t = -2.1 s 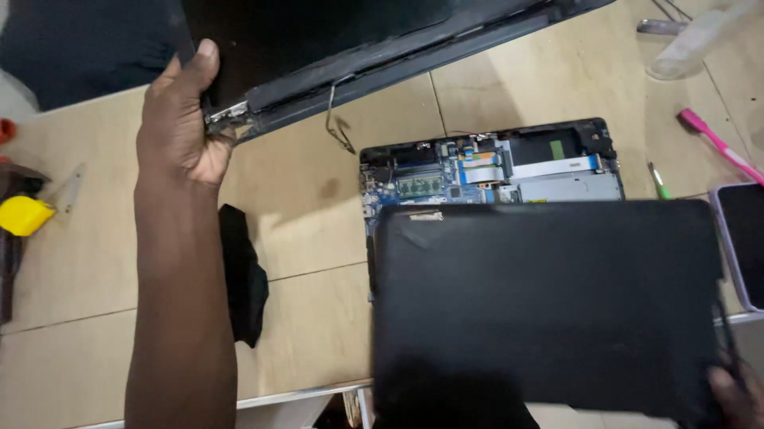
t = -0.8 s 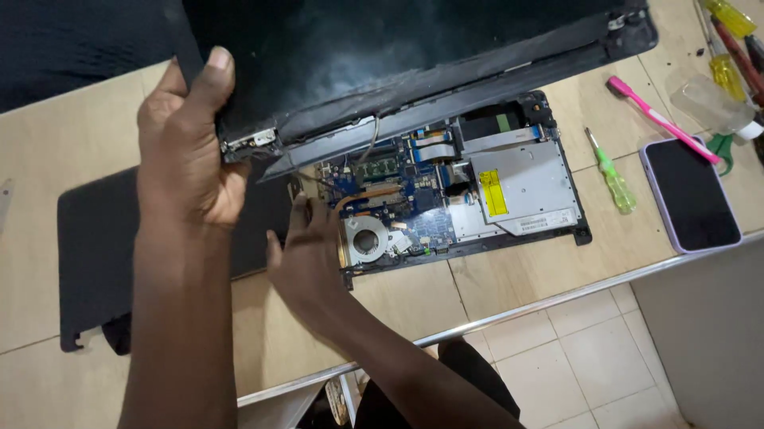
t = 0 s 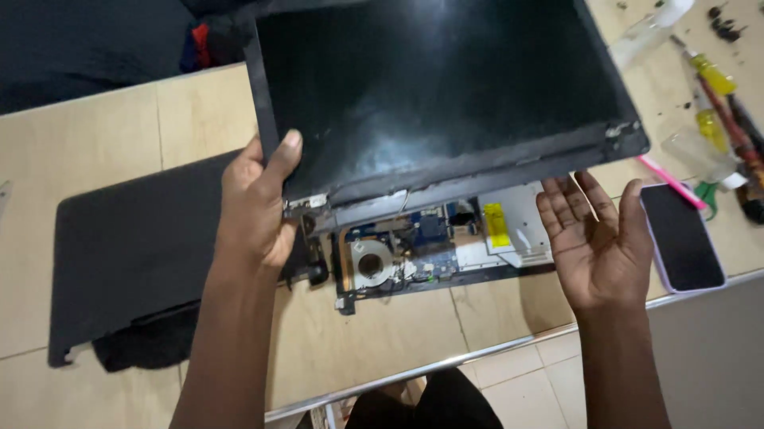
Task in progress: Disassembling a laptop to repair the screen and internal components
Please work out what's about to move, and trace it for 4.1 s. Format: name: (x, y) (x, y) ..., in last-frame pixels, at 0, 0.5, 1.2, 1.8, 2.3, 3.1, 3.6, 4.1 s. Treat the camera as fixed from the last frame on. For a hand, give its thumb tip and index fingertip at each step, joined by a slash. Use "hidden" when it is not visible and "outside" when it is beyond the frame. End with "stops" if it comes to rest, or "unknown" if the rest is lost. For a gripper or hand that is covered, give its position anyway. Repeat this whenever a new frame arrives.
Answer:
laptop screen assembly with black HP lid: (436, 95) (453, 176) (500, 238) (481, 254) (476, 207) (487, 198) (522, 305) (530, 336)
left hand: (295, 137)/(295, 114) (336, 195)/(338, 177) (383, 261)/(365, 244) (362, 278)/(349, 258) (361, 234)/(341, 222) (363, 250)/(345, 233) (331, 346)/(383, 315) (338, 266)/(380, 244)
right hand: (634, 187)/(585, 182) (606, 177)/(593, 181) (635, 222)/(622, 231) (613, 230)/(596, 247) (602, 180)/(591, 189) (633, 174)/(618, 163) (675, 298)/(672, 256) (722, 308)/(700, 308)

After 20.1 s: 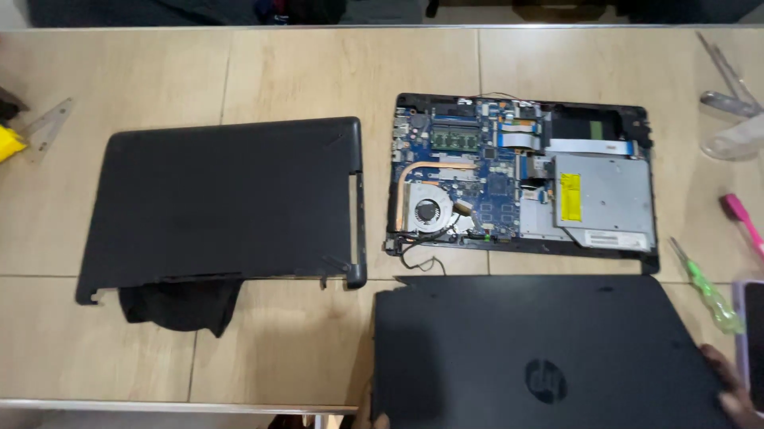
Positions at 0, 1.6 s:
laptop screen assembly with black HP lid: (547, 363) (535, 344)
left hand: (384, 412)/(377, 373) (403, 360)/(364, 355)
right hand: (722, 387)/(707, 339) (565, 344)/(571, 339)

